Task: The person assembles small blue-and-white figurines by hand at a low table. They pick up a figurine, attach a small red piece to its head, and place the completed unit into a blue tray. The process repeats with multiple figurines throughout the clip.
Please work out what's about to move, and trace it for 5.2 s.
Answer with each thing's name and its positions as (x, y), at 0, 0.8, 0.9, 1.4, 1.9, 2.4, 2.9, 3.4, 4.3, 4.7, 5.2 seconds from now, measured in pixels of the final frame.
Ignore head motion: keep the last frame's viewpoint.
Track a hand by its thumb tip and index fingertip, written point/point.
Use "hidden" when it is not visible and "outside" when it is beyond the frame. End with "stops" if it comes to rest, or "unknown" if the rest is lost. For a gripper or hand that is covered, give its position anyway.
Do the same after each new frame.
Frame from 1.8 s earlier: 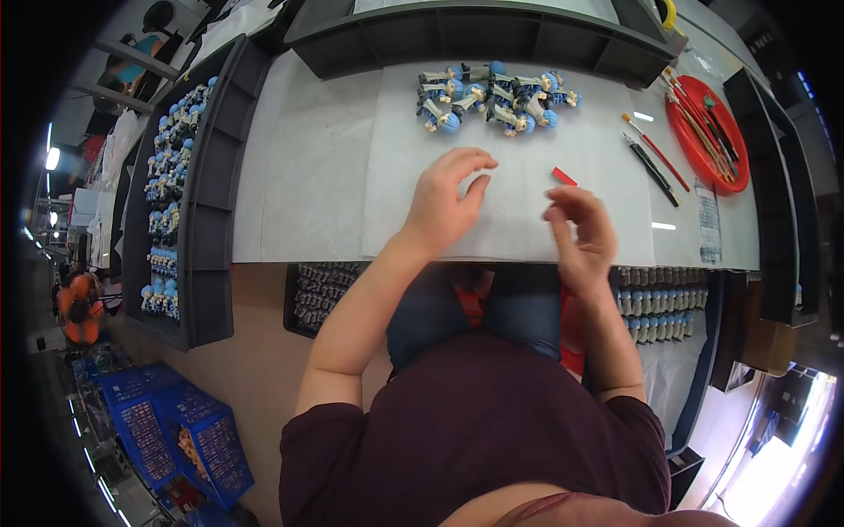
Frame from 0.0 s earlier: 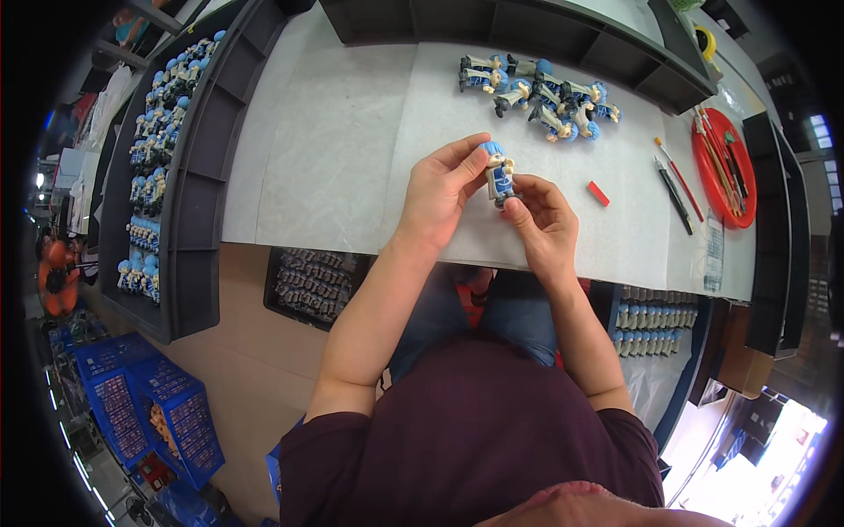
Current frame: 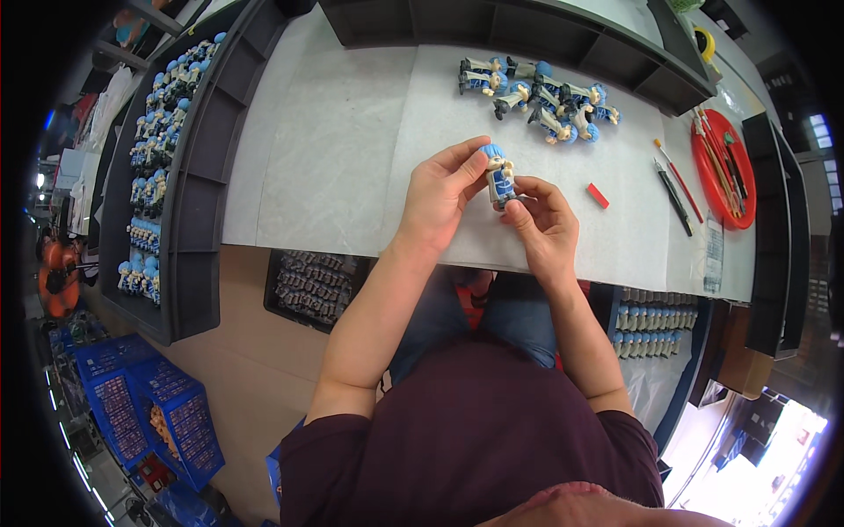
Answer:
blue-haired figurine: (500, 177) (509, 179) (507, 180) (503, 181) (522, 194) (516, 189) (515, 188) (515, 192) (512, 197) stops
small red and gray block: (597, 196) (597, 196) (597, 196) (597, 196) (597, 196) (597, 190) (580, 189) (543, 188) (518, 196) stops
left hand: (481, 152)/(489, 139) (490, 170)/(494, 148) (491, 172)/(493, 150) (488, 178)/(488, 156) (505, 208)/(498, 174) (506, 212)/(500, 180) (507, 210)/(501, 176) (517, 220)/(506, 185) (521, 225)/(513, 197) stops
right hand: (508, 205)/(514, 180) (506, 209)/(535, 168) (506, 212)/(535, 167) (506, 210)/(527, 171) (614, 195)/(624, 174) (606, 189)/(600, 179) (593, 189)/(578, 178) (545, 200)/(549, 188) (526, 199)/(534, 191) (524, 192)/(533, 191) (520, 197)/(529, 197)

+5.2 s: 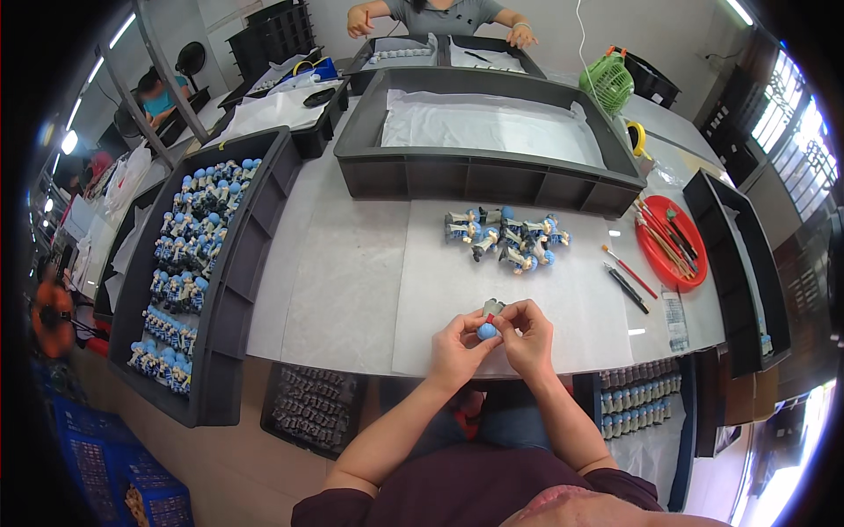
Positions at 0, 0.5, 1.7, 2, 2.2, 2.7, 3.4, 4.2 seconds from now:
right hand: (497, 319)/(504, 318) (500, 311)/(507, 314) (498, 304)/(513, 306) (500, 301)/(516, 307) (501, 301)/(517, 306) (500, 307)/(515, 310) stops

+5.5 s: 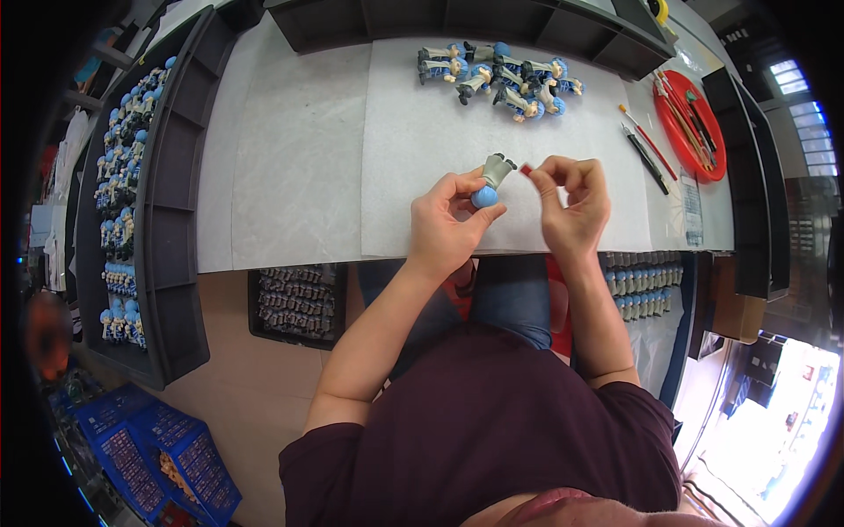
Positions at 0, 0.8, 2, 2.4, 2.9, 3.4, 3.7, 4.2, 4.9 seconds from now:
blue-haired figurine: (492, 180) (493, 179) (490, 193) (493, 200) (451, 211) (682, 231) (676, 302) (671, 291) (679, 296)
small red and gray block: (526, 170) (540, 184) (609, 161) stops
left hand: (501, 210)/(487, 184) (489, 204)/(486, 171) (482, 207)/(472, 151) (478, 195)/(482, 170) (468, 202)/(462, 196) (457, 213)/(454, 201) (453, 214)/(459, 197) (462, 221)/(467, 203) (476, 92)/(476, 72)
right hand: (536, 170)/(562, 182) (548, 188)/(574, 194) (503, 212)/(518, 182) (517, 213)/(533, 196) (524, 235)/(538, 212) (687, 247)/(698, 248) (676, 304)/(680, 308) (677, 301)/(684, 301) (538, 201)/(540, 179)

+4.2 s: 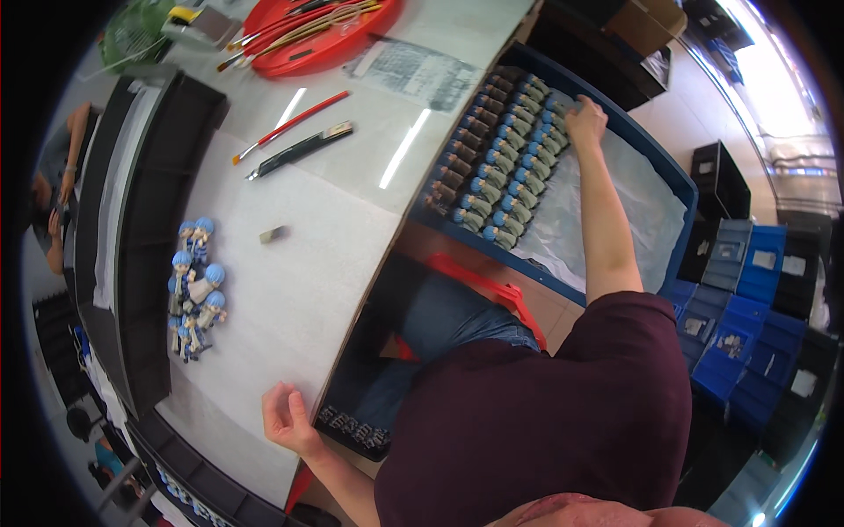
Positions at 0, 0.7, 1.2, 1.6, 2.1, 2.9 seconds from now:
blue-haired figurine: (559, 104) (539, 141) stops
blue-haired figurine: hidden (199, 315) (248, 363) (261, 369) stops
left hand: (294, 392)/(282, 382) (206, 324)/(190, 319) (259, 381)/(243, 373) (244, 385)/(236, 365) stops
right hand: (573, 107)/(581, 96) (288, 346)/(266, 344) (261, 374)/(242, 349) (275, 376)/(251, 359) (278, 390)/(250, 360) (278, 379)/(248, 353)

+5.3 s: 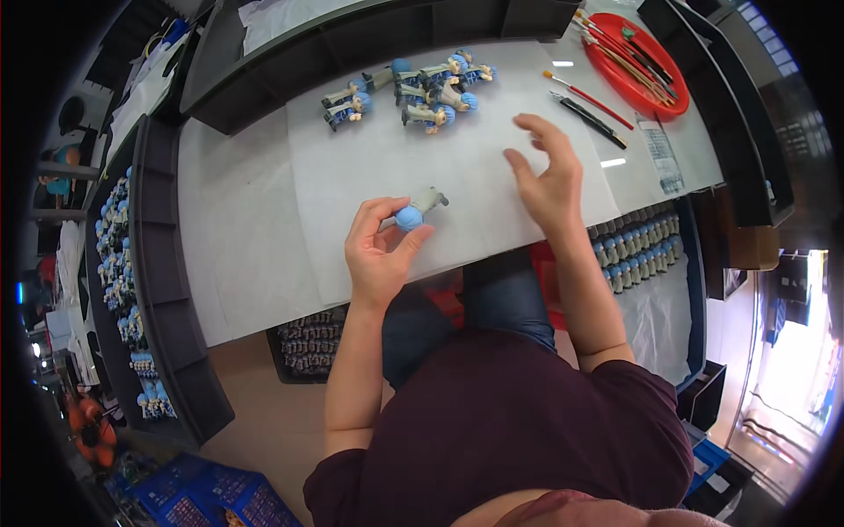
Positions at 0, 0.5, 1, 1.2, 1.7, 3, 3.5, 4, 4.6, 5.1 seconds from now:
blue-haired figurine: (419, 208) (433, 216) (436, 218) (437, 218) (438, 217) (430, 219) (434, 215) (435, 215) (429, 211) (446, 222)
small red and gray block: hidden (479, 174) (440, 205) (445, 189) (445, 181) (452, 181) (453, 177) (468, 155) (515, 142) (515, 142)
left hand: (426, 229)/(409, 199) (447, 238)/(431, 212) (455, 243)/(436, 216) (457, 244)/(437, 219) (458, 243)/(439, 221) (459, 237)/(440, 216) (456, 236)/(440, 218) (450, 236)/(436, 219) (432, 229)/(417, 203) (427, 222)/(432, 200)
right hand: (507, 157)/(515, 126) (489, 173)/(482, 164) (454, 198)/(451, 190) (458, 190)/(455, 187) (465, 182)/(462, 179) (459, 179)/(470, 175) (462, 179)/(471, 177) (482, 152)/(486, 150) (464, 204)/(467, 191) (462, 222)/(455, 201)

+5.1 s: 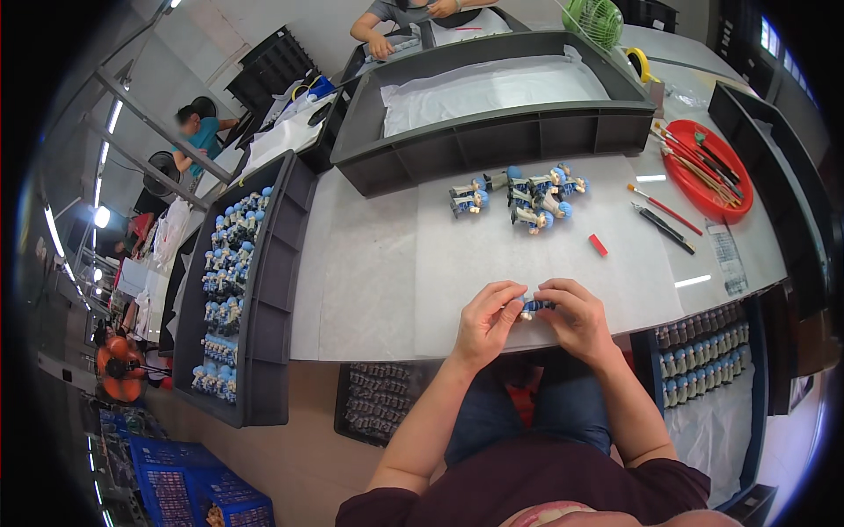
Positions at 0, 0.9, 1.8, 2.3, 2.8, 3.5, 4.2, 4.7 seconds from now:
blue-haired figurine: (533, 307) (598, 288) (740, 363) hidden hidden (748, 353) (748, 353) hidden
left hand: (517, 304)/(525, 287) (498, 290)/(501, 274) (492, 302)/(488, 286) (494, 302)/(492, 287) (504, 304)/(502, 290) (494, 307)/(492, 289) (499, 308)/(496, 294) (522, 318)/(521, 299)
right hand: (546, 310)/(542, 290) (629, 313)/(638, 294) (749, 360)/(752, 359) (705, 388)/(707, 381) (673, 397)/(676, 394) (711, 366)/(727, 361) (741, 363)/(746, 372) (733, 372)/(743, 377)

